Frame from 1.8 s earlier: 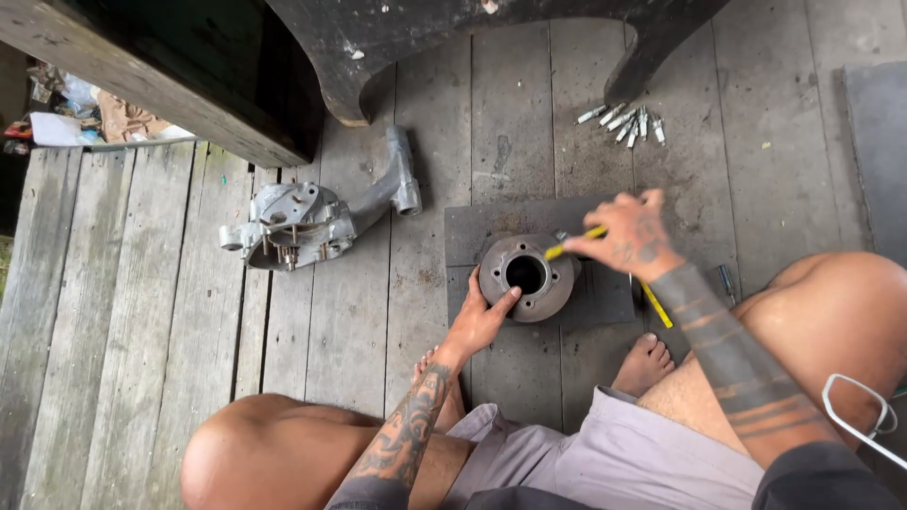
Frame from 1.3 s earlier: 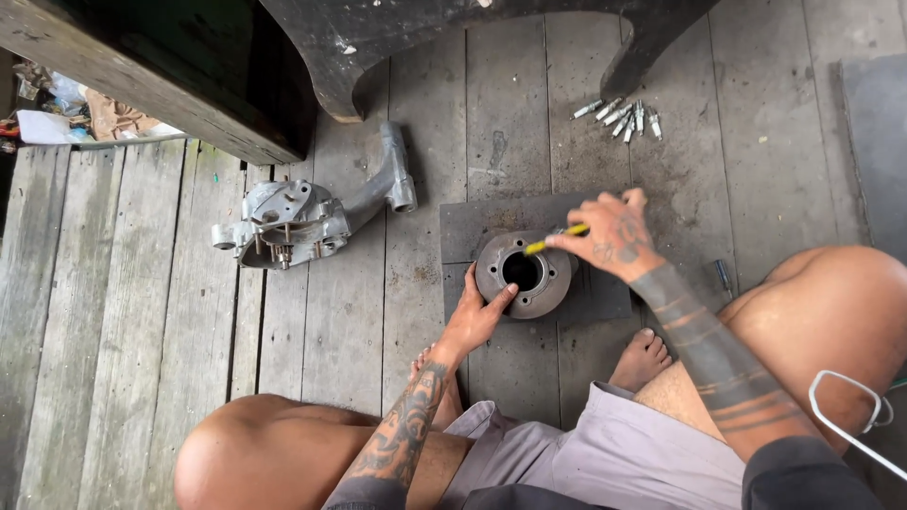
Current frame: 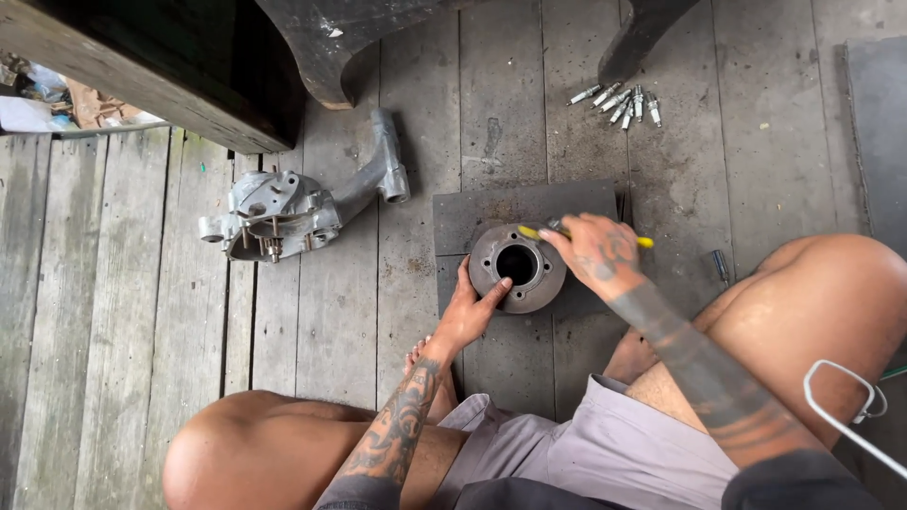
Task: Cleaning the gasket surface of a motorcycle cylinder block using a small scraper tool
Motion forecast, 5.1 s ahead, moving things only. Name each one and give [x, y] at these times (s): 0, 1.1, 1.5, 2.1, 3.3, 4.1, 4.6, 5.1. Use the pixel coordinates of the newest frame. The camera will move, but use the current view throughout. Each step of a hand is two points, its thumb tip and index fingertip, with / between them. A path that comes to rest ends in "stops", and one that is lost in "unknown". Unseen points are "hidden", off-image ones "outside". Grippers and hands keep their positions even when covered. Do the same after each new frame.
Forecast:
yellow-handled small wire brush: [585, 237] [585, 252] [588, 266] [588, 268] [571, 235] [577, 236] [572, 230] [588, 240]
right hand: [546, 233]/[567, 225] [548, 231]/[571, 223] [550, 248]/[569, 265] [546, 247]/[573, 265] [529, 227]/[554, 234] [532, 222]/[560, 229] [526, 218]/[555, 230] [541, 230]/[572, 230]

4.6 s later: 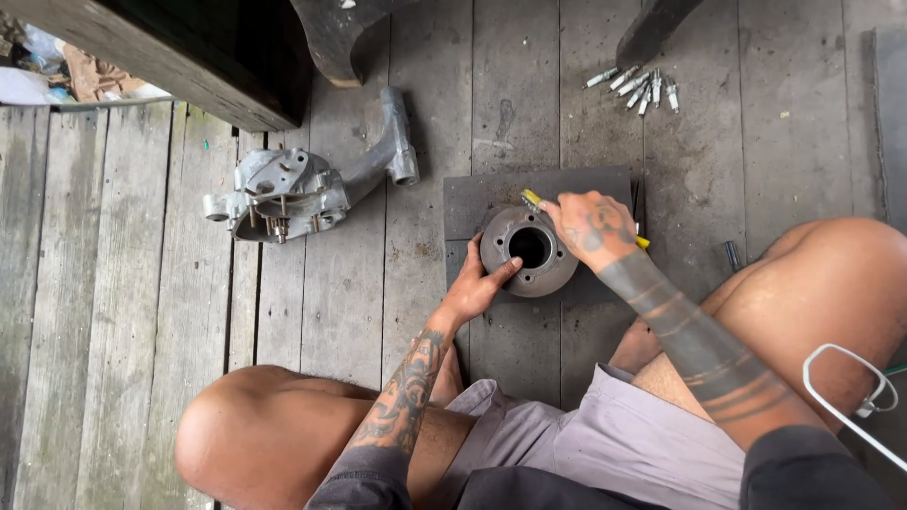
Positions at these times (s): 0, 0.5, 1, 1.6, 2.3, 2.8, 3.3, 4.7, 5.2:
yellow-handled small wire brush: [587, 218] [603, 229] [611, 237] [620, 238] [633, 258] [628, 255] [595, 227] [656, 181] [633, 196]
left hand: [525, 257]/[489, 233] [525, 258]/[490, 234] [524, 257]/[489, 234] [525, 255]/[490, 233] [526, 256]/[490, 234] [526, 257]/[491, 235] [528, 258]/[492, 235] [532, 244]/[495, 219] [541, 247]/[504, 210]
right hand: [541, 204]/[569, 217] [555, 217]/[586, 218] [564, 226]/[593, 236] [569, 224]/[601, 229] [586, 242]/[609, 246] [578, 239]/[610, 255] [551, 214]/[586, 210] [621, 169]/[626, 179] [596, 205]/[612, 195]

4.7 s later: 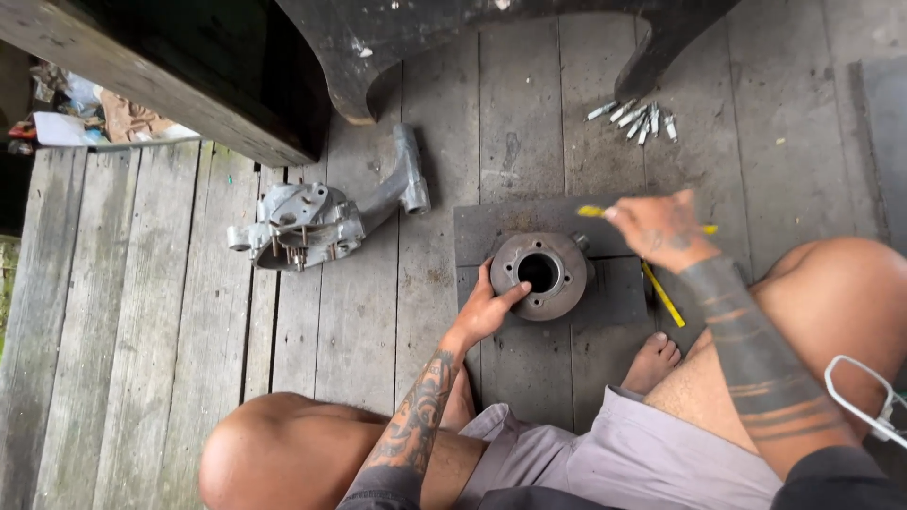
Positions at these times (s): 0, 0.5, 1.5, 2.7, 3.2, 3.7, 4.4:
yellow-handled small wire brush: [646, 220] [625, 234] [575, 242] [535, 279] [567, 248] [545, 267] [541, 287]
left hand: [533, 282]/[497, 259] [541, 284]/[505, 250] [543, 335]/[488, 283] [536, 331]/[490, 315] [512, 330]/[535, 315] [523, 328]/[531, 306] [525, 338]/[527, 319]
right hand: [612, 209]/[619, 219] [591, 243]/[606, 233] [545, 249]/[554, 248] [511, 285]/[517, 280] [525, 267]/[537, 258] [512, 279]/[524, 270] [508, 293]/[520, 285]

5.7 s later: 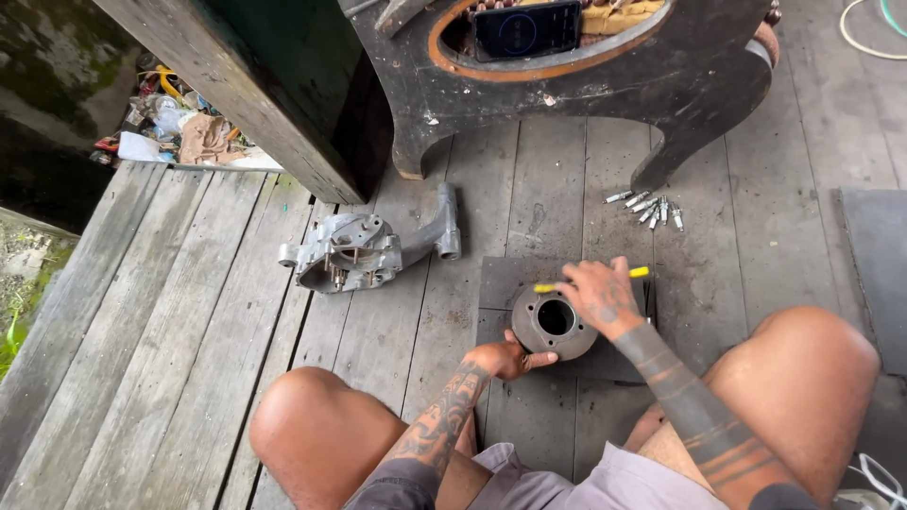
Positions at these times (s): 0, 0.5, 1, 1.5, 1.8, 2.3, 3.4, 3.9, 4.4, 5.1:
yellow-handled small wire brush: [591, 279] [557, 311] [588, 284] [568, 297] [576, 284] [564, 282] [597, 261] [588, 275] [619, 270] [607, 267]
left hand: [551, 358]/[536, 339] [544, 366]/[538, 348] [558, 360]/[526, 336] [552, 341]/[516, 336] [550, 336]/[515, 335] [552, 341]/[516, 341] stops
right hand: [552, 290]/[562, 281] [531, 313]/[539, 308] [547, 298]/[558, 290] [539, 302]/[549, 295] [539, 294]/[549, 286] [528, 294]/[539, 289] [557, 275]/[566, 266] [556, 286]/[562, 278] [586, 285]/[593, 274] [573, 276]/[586, 271]

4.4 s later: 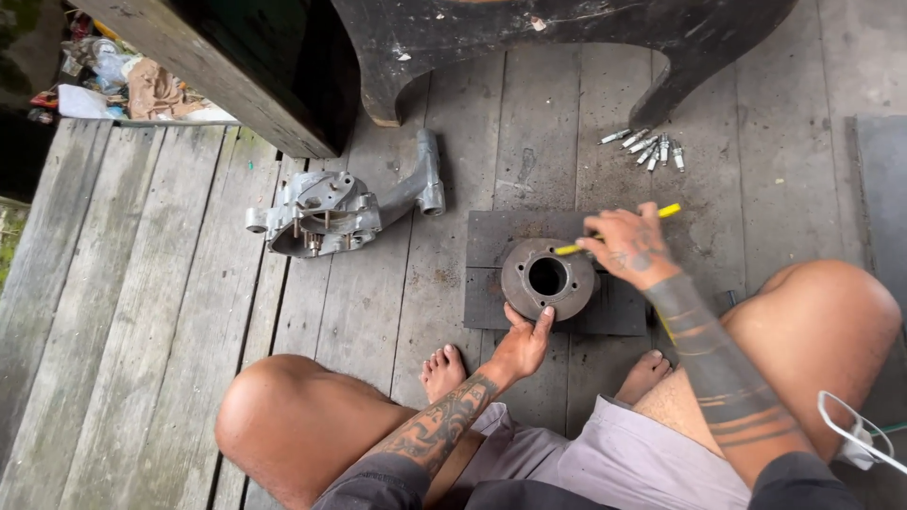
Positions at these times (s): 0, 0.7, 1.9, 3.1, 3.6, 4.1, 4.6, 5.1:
yellow-handled small wire brush: [616, 229] [604, 227] [566, 246] [584, 236] [603, 242] [602, 235] [583, 237] [565, 238]
right hand: [581, 246]/[589, 234] [568, 238]/[581, 232] [535, 255]/[542, 249] [549, 244]/[555, 234] [562, 250]/[570, 246] [563, 244]/[574, 242] [546, 242]/[556, 239] [530, 243]/[539, 237]

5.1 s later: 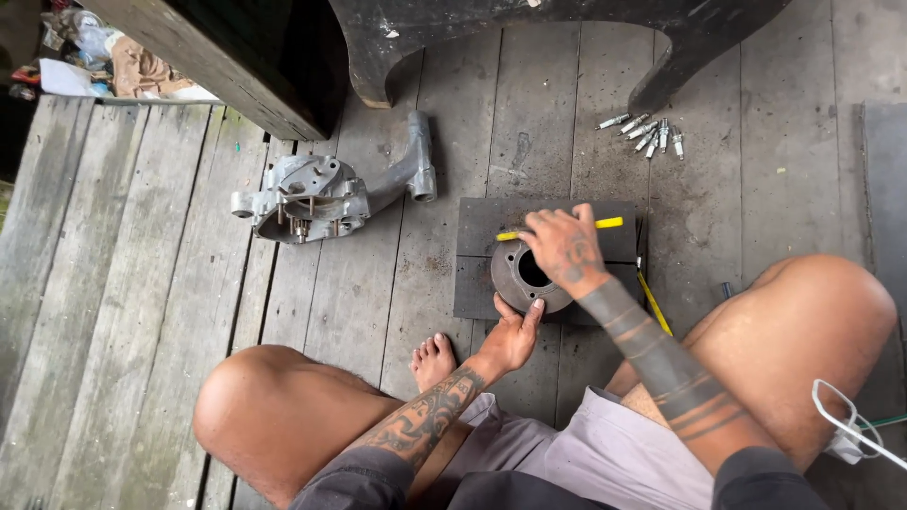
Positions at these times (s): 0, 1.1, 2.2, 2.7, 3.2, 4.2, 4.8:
yellow-handled small wire brush: [560, 229] [552, 236] [550, 237] [545, 260] [556, 265] [616, 255] [609, 267]
left hand: [537, 301]/[498, 298] [538, 302]/[499, 299] [535, 300]/[497, 297] [569, 336]/[501, 297] [549, 348]/[497, 296] [536, 351]/[495, 296] [537, 351]/[495, 298]
right hand: [524, 234]/[533, 228] [515, 242]/[527, 239] [515, 253]/[515, 242] [511, 271]/[513, 264] [522, 279]/[524, 274] [577, 273]/[576, 264] [576, 281]/[575, 274]

